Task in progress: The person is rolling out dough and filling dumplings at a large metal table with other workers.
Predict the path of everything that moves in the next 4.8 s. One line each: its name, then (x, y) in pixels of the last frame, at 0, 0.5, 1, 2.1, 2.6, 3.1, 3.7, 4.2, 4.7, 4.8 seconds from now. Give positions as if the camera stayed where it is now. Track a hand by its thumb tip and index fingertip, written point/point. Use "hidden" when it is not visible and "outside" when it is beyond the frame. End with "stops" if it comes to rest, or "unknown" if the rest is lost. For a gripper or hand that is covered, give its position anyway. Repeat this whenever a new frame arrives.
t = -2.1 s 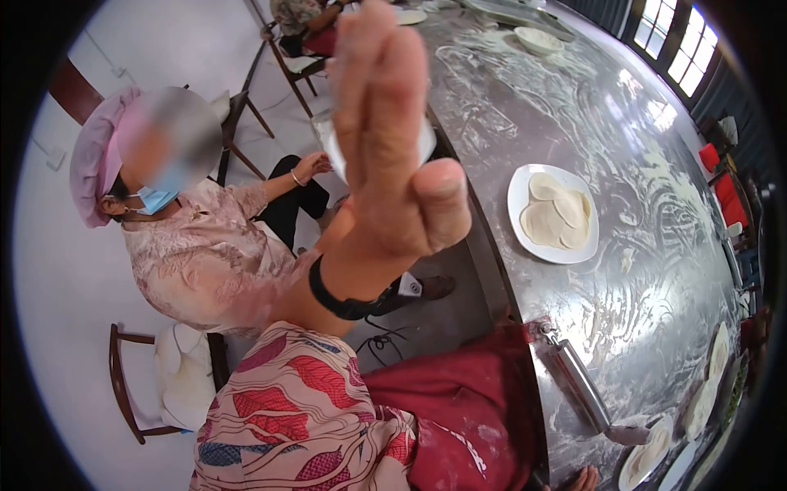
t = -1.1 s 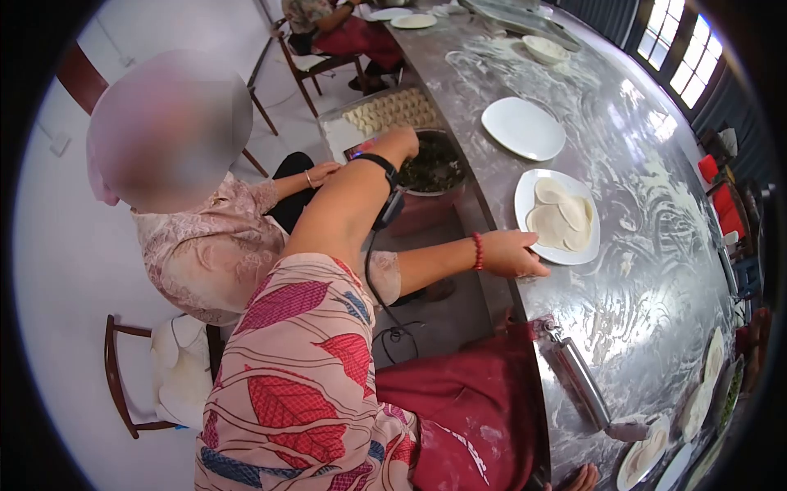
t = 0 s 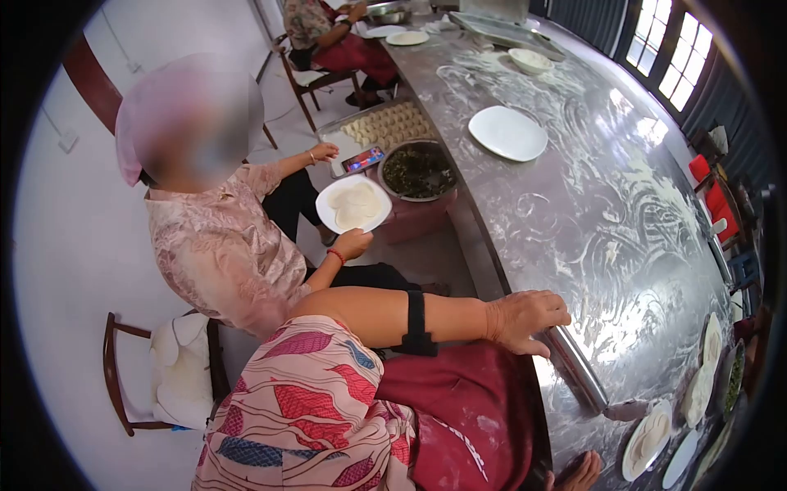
thin wooden toothpick: hidden hidden hidden hidden hidden hidden hidden (540, 232) (562, 260) (562, 268)
left hand: (539, 356)/(567, 321) (539, 340)/(556, 314) (538, 340)/(554, 315) unknown

